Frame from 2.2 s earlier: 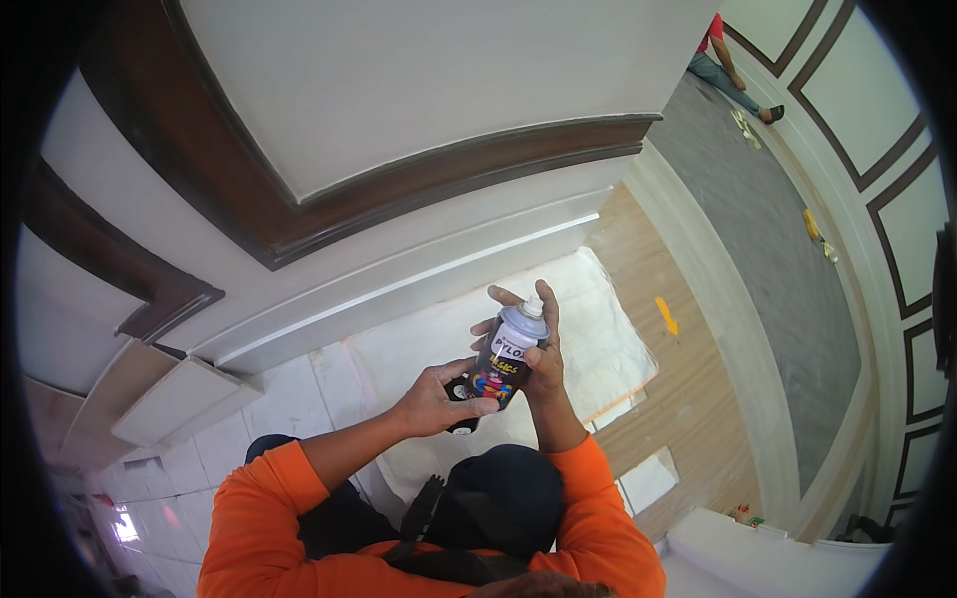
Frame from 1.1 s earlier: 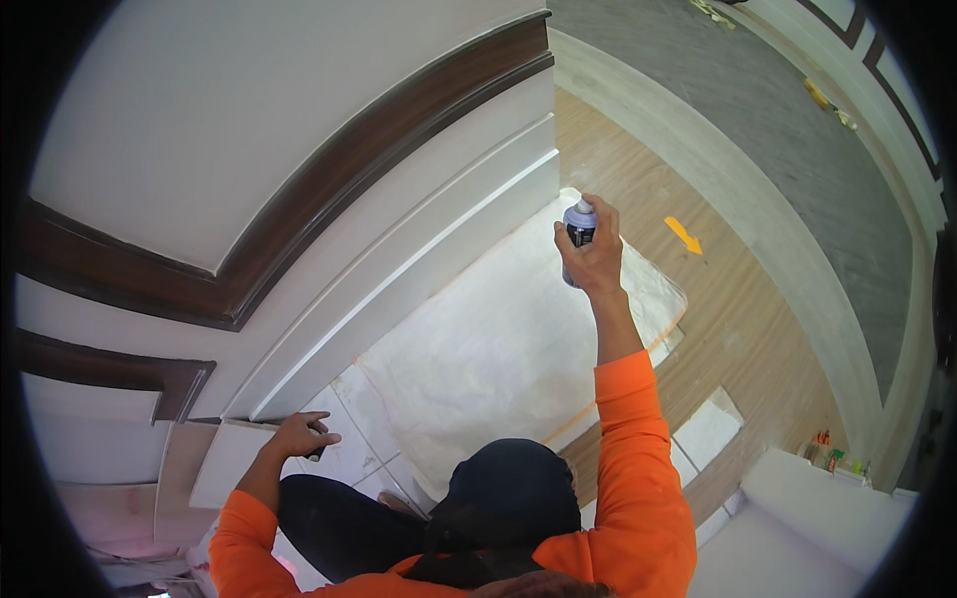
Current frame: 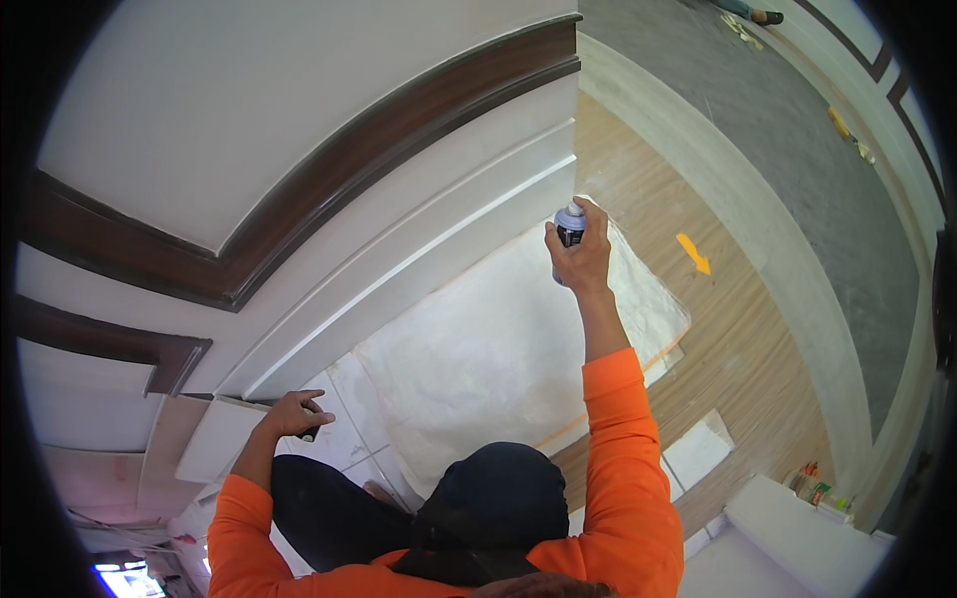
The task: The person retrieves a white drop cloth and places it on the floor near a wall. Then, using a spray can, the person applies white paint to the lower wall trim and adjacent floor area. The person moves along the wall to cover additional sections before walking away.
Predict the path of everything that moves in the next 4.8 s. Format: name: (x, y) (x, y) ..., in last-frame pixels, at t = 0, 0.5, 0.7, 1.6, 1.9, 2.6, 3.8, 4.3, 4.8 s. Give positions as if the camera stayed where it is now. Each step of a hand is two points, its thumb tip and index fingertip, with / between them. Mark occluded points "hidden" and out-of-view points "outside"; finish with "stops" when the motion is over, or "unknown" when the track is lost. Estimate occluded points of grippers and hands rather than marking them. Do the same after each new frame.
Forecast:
spray paint can: (567, 242) (575, 246) (554, 258) (566, 248) (583, 243) (581, 223) (573, 253) (570, 260) (583, 255)
right hand: (552, 227)/(578, 199) (558, 231)/(586, 203) (541, 248)/(563, 217) (548, 236)/(572, 207) (565, 229)/(592, 204) (562, 205)/(593, 179) (558, 237)/(585, 214) (557, 246)/(582, 223) (568, 240)/(596, 220)

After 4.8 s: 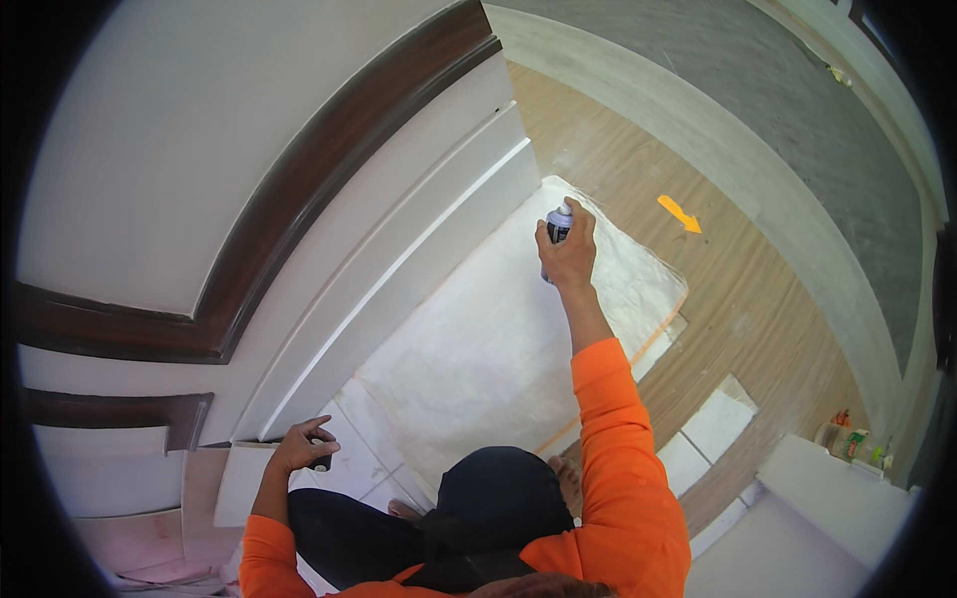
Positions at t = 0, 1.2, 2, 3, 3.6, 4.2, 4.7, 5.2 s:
spray paint can: (558, 239) (529, 287) (545, 259) (547, 357) (418, 484) (420, 374) (435, 360) (442, 360)
black spray can cap: (318, 453) (322, 451) (322, 452) hidden hidden hidden (285, 505) (297, 501)
left hand: (337, 450)/(328, 419) (339, 449)/(331, 418) (340, 450)/(332, 418) (404, 461)/(405, 410) (403, 453)/(415, 407) (345, 493)/(347, 445) (305, 524)/(295, 484) (313, 515)/(308, 472)
right hand: (539, 226)/(564, 199) (514, 278)/(528, 246) (533, 244)/(555, 218) (531, 339)/(558, 302) (403, 462)/(409, 431) (405, 364)/(417, 334) (420, 348)/(432, 322) (429, 350)/(444, 325)

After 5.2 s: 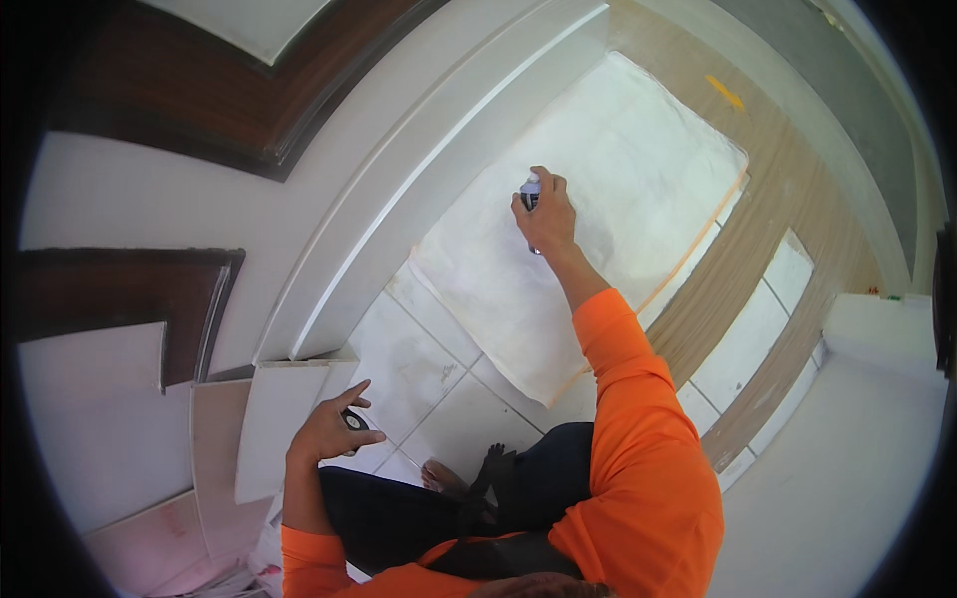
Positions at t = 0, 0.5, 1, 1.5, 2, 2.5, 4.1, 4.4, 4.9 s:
spray paint can: (532, 209) (539, 202) (523, 211) (467, 256) (523, 210) (529, 185) (518, 157) (472, 197) (501, 179)
left hand: (380, 440)/(364, 384) (385, 446)/(366, 387) (387, 447)/(372, 386) (393, 448)/(380, 384) (394, 456)/(378, 388) stops
right hand: (517, 199)/(533, 169) (525, 190)/(544, 161) (508, 202)/(524, 170) (461, 253)/(463, 216) (508, 204)/(523, 171) (507, 175)/(531, 142) (490, 145)/(516, 107) (453, 193)/(467, 149) (479, 171)/(501, 129)

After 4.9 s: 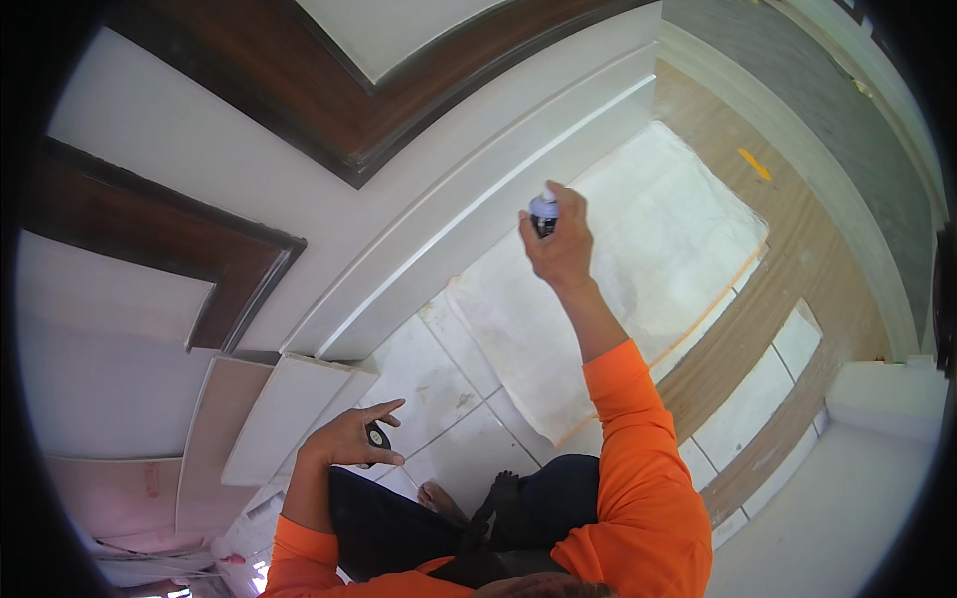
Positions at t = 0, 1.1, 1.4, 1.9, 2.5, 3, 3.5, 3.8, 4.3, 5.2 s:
spray paint can: (544, 226) (490, 300) (523, 308) (551, 349) (536, 343) (537, 344) (535, 345) (534, 346) (524, 353) (428, 415)
black spray can cap: (375, 438) (369, 465) hidden hidden hidden hidden hidden (437, 379) (424, 376) hidden
white drop cloth: (609, 275) (609, 275) (609, 275) (602, 276) (598, 280) (583, 295) (559, 316) (542, 328) (525, 338) (480, 374)
left hand: (400, 465)/(399, 404) (395, 497)/(397, 432) (475, 425)/(483, 370) (495, 336)/(492, 288) (492, 334)/(476, 290) (471, 336)/(451, 300) (451, 357)/(420, 327) (436, 369)/(404, 344) (422, 380)/(387, 355) (343, 397)/(343, 363)
right hand: (526, 216)/(550, 181) (473, 278)/(491, 235) (503, 284)/(532, 234) (539, 326)/(565, 277) (523, 323)/(544, 277) (523, 325)/(544, 281) (520, 327)/(542, 283) (518, 327)/(539, 282) (505, 339)/(523, 292) (408, 405)/(411, 344)

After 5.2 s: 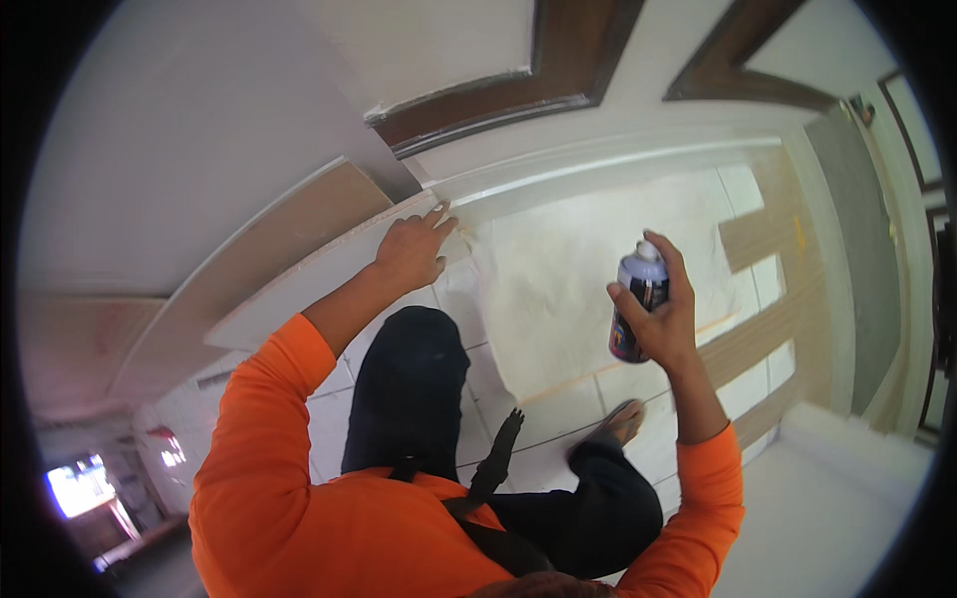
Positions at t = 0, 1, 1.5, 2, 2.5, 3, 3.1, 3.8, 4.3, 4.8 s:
spray paint can: (639, 303) (485, 292) (489, 292) (486, 290) (480, 288) (483, 286) (482, 286) (482, 285) (478, 288) (478, 280)
left hand: (435, 262)/(450, 224) (411, 252)/(424, 223) (458, 302)/(459, 259) (471, 302)/(468, 257) (462, 308)/(461, 262) (462, 304)/(460, 263) (459, 312)/(460, 259) (459, 309)/(462, 261) (461, 312)/(461, 268) (459, 319)/(459, 280)
right hand: (615, 289)/(647, 237) (475, 276)/(501, 251) (477, 279)/(502, 251) (472, 283)/(489, 255) (468, 281)/(485, 254) (469, 281)/(486, 254) (470, 282)/(486, 255) (469, 283)/(485, 255) (465, 286)/(478, 255) (462, 275)/(482, 248)

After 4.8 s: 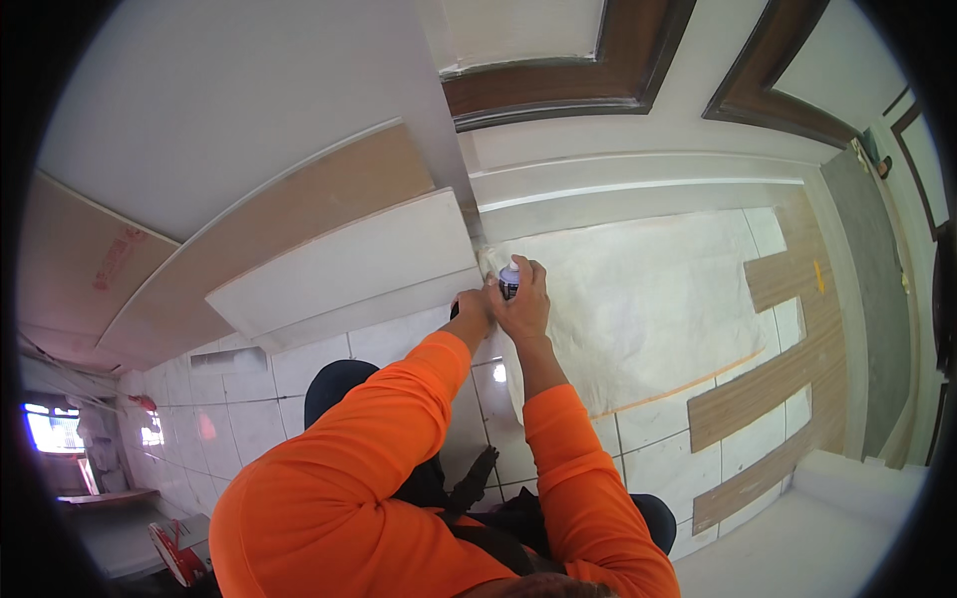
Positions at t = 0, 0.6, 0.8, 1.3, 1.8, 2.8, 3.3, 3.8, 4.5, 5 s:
spray paint can: (508, 287) (502, 281) (507, 285) (516, 298) (515, 299) (549, 295) (564, 296) (574, 289) (565, 289) (545, 289)
left hand: (480, 335)/(485, 296) (477, 335)/(482, 299) (482, 335)/(481, 310) (473, 333)/(493, 283) (477, 334)/(494, 287) (471, 329)/(488, 284) (470, 325)/(487, 282) (477, 322)/(492, 290) (484, 409)/(530, 375) (490, 440)/(541, 400)
right hand: (493, 281)/(517, 255) (490, 278)/(509, 249) (495, 280)/(514, 252) (505, 292)/(526, 266) (502, 293)/(524, 268) (542, 282)/(568, 262) (559, 281)/(587, 264) (572, 272)/(604, 262) (559, 273)/(589, 261) (537, 279)/(562, 260)

